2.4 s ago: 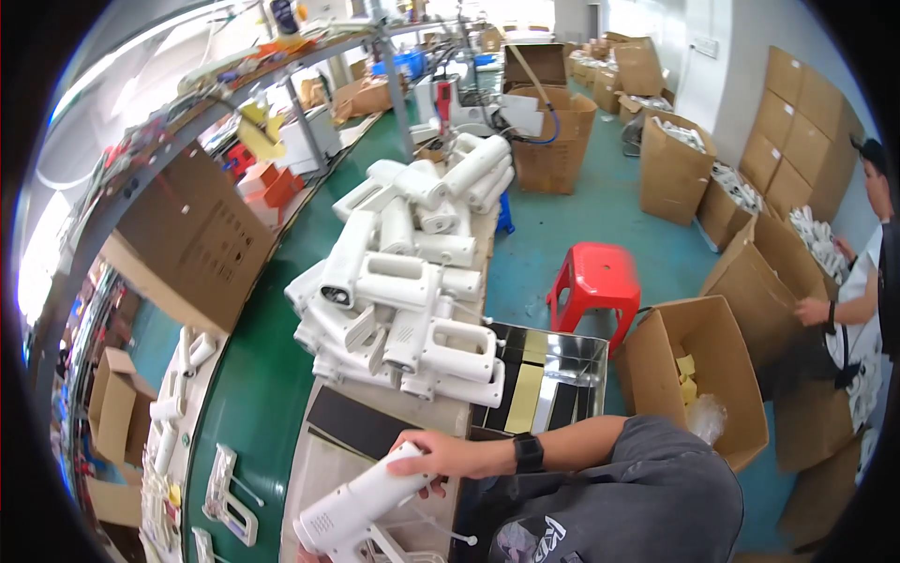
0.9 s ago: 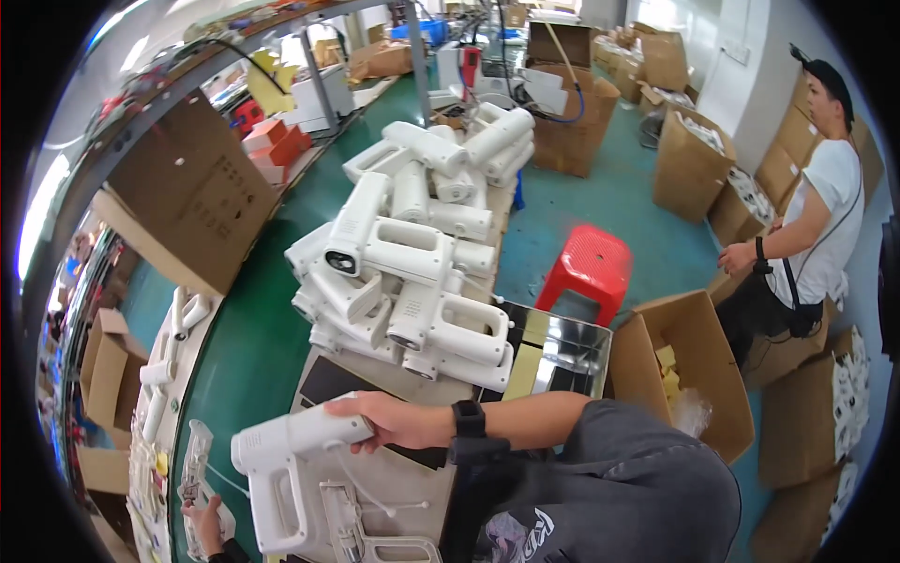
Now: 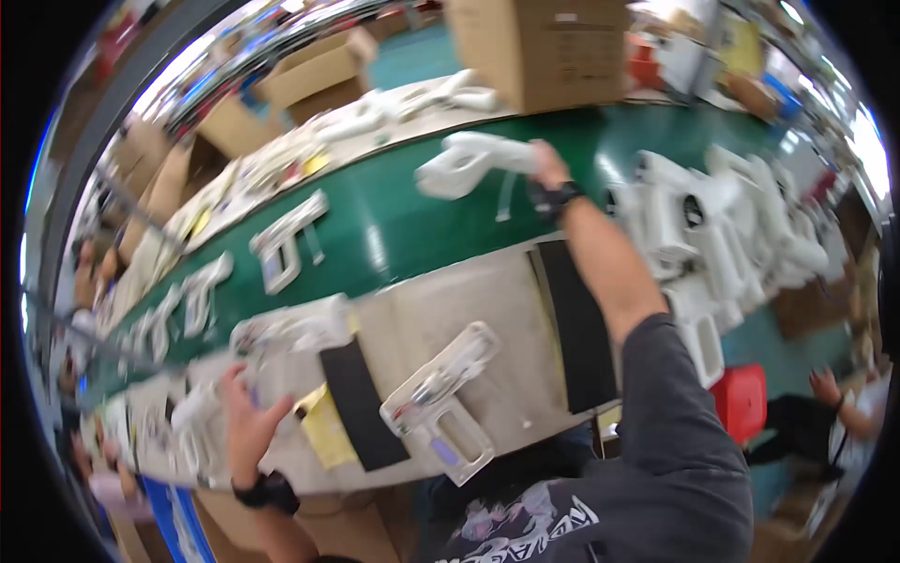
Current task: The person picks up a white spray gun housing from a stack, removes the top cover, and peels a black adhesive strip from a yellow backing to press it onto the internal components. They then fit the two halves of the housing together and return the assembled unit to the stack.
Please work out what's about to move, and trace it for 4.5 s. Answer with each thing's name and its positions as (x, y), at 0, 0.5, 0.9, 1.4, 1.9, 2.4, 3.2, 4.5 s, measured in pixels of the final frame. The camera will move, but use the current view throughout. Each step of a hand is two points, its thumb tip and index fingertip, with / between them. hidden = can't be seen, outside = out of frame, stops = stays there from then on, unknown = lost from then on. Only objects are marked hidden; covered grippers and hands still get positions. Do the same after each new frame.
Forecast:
assembled white spray gun: (475, 155) (489, 160) (493, 158) (519, 158) stops
white spray gun housing half with motor and battery: (292, 335) (368, 288) (396, 277) (406, 284) stops
nearly empty yellow backing sheet: (323, 426) (323, 426) (323, 426) (323, 426) (323, 426) (302, 420) hidden (427, 527)
small black foam pad: hidden hidden (296, 415) (296, 415) (289, 432) (283, 445) hidden (384, 280)
left hand: (284, 395)/(244, 357) (363, 347)/(311, 317) (394, 326)/(345, 298) (410, 324)/(363, 296) (325, 380)/(285, 360) (297, 438)/(280, 430) (417, 454)/(415, 447) (412, 517)/(430, 507)
right hand: (539, 136)/(531, 152) (521, 137)/(520, 152) (528, 139)/(534, 142) (442, 253)/(425, 240) (500, 389)/(481, 373) (448, 425)/(421, 414) (418, 442)/(398, 417) (404, 277)/(395, 266)

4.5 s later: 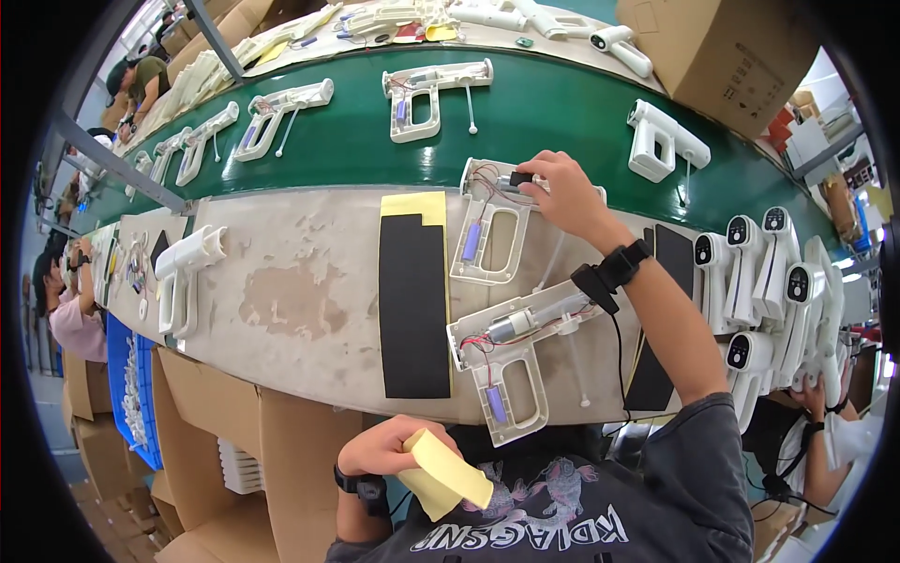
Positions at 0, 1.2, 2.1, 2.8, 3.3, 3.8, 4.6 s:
nearly empty yellow backing sheet: (443, 476) (709, 504) hidden hidden hidden hidden hidden
black adhesive foam sheet on yellow backing: (661, 317) (661, 317) (661, 317) (659, 305) (669, 319) (540, 465) (453, 440)
left hand: (430, 459)/(453, 452) (591, 481)/(624, 433) (583, 459)/(591, 433) (552, 394)/(553, 375) (594, 353)/(610, 342) (537, 474)/(555, 420) (457, 459)/(471, 409)
right hand: (527, 187)/(521, 170) (615, 451)/(610, 447) (713, 428)/(709, 425) (639, 321)/(685, 288) (674, 395)/(734, 310) (595, 435)/(602, 391) (518, 251)/(514, 230)

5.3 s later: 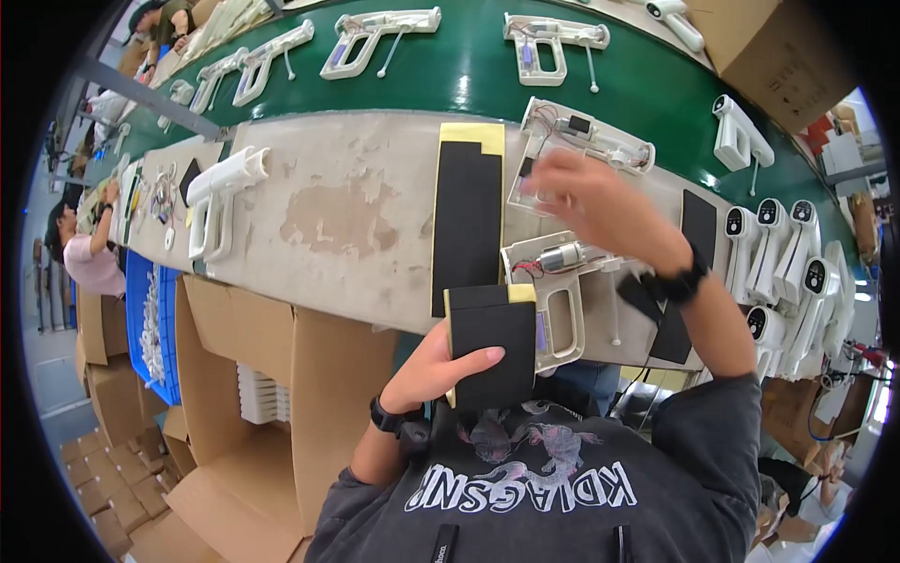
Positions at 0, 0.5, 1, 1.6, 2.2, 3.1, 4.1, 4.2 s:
black adhesive foam sheet on yellow backing: (492, 345) (528, 381) (519, 387) (518, 410) (368, 298) (424, 240) stops
white spray gun top cover: (224, 183) (224, 183) (224, 183) (224, 183) (224, 183) (225, 181) (602, 261) (601, 261)
small black foam pad: hidden hidden hidden (553, 341) (540, 326) (546, 336) hidden hidden
left hand: (499, 356)/(506, 316) (527, 405)/(545, 370) (527, 399)/(537, 352) (514, 432)/(533, 396) (337, 262)/(344, 231) (212, 210)/(179, 215) (542, 280)/(536, 220) (541, 280)/(535, 221)
right hand: (547, 220)/(525, 200) (555, 371)/(539, 346) (573, 263)/(559, 242) (564, 360)/(547, 343) (580, 329)/(532, 327) (672, 310)/(656, 296) (625, 257)/(621, 208) (624, 258)/(621, 208)

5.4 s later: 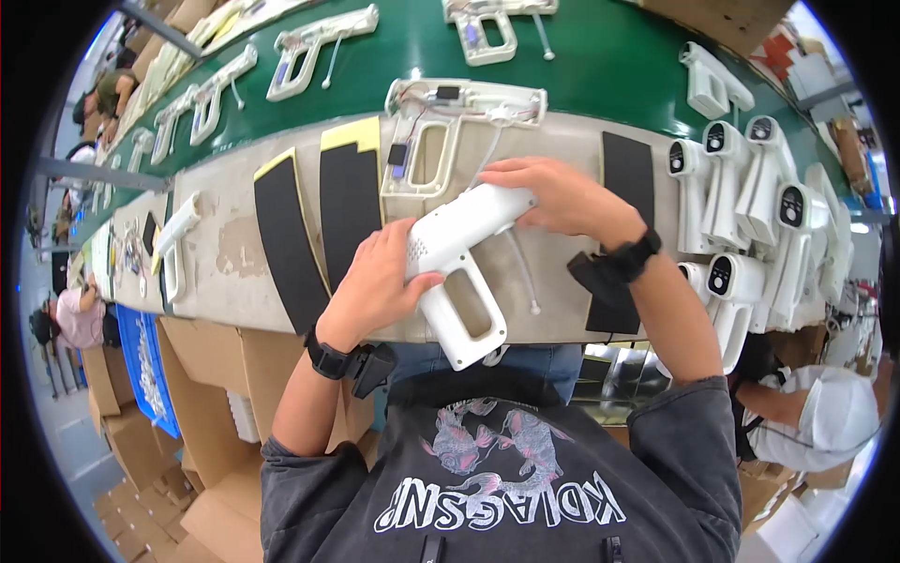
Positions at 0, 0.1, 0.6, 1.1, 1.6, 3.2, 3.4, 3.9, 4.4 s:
white spray gun housing half with motor and battery: (464, 258) (468, 252) (538, 140) (655, 63) (667, 57) (678, 70) stops
white spray gun housing half with motor and battery: (492, 14) (492, 14) (492, 14) (516, 22) (515, 16) (479, 242) stops
black adhesive foam sheet on yellow backing: (285, 246) (285, 246) (285, 246) (285, 246) (285, 246) (291, 238) (291, 246) (323, 311) (393, 334)
white spray gun top cover: (456, 236) (462, 233) (553, 108) (666, 59) (678, 55) (685, 67) stops
left hand: (437, 279)/(416, 220) (438, 281)/(422, 219) (497, 81)/(485, 2) (526, 49)/(465, 38) (523, 31)/(514, 37) (322, 231)/(273, 221) (309, 238)/(262, 232) (327, 349)/(293, 281) (391, 350)/(396, 312)
right hand: (527, 219)/(485, 171) (523, 217)/(480, 174) (607, 211)/(614, 164) (637, 65)/(639, 89) (642, 80)/(656, 85) (583, 287)/(583, 269) (533, 297)/(528, 275) (450, 301)/(430, 262) (412, 318)/(395, 285)

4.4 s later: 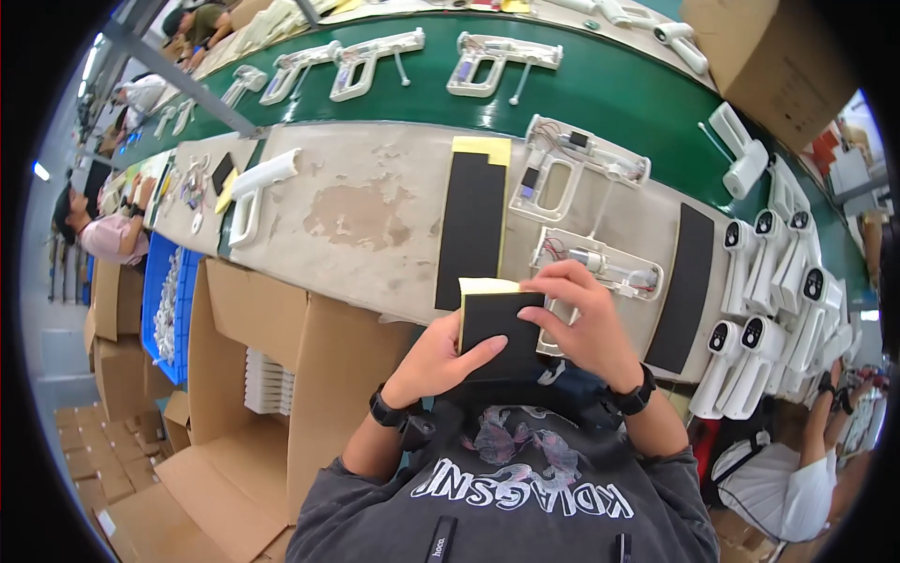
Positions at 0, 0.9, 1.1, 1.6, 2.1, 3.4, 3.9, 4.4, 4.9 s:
black adhesive foam sheet on yellow backing: (501, 331) (518, 368) (524, 357) (477, 395) (422, 247) stops
white spray gun top cover: (260, 182) (260, 182) (260, 182) (260, 182) (260, 182) (578, 130) (569, 153) (567, 155) (559, 151)
small black foam pad: hidden hidden hidden (565, 303) (534, 308) (544, 308) stops
left hand: (499, 344)/(506, 313) (518, 369)/(528, 345) (525, 362)/(532, 338) (460, 393)/(480, 361) (374, 172)/(348, 160) (549, 119)/(532, 69) (550, 149)/(558, 115) (549, 152)/(557, 117) (545, 153)/(560, 103)
right hand: (528, 318)/(523, 285) (583, 268)/(585, 247) (571, 304)/(569, 275) (569, 322)/(556, 301) (570, 317)/(529, 298) (643, 169)/(643, 121) (624, 186)/(624, 145) (624, 185)/(623, 144) (628, 169)/(629, 151)

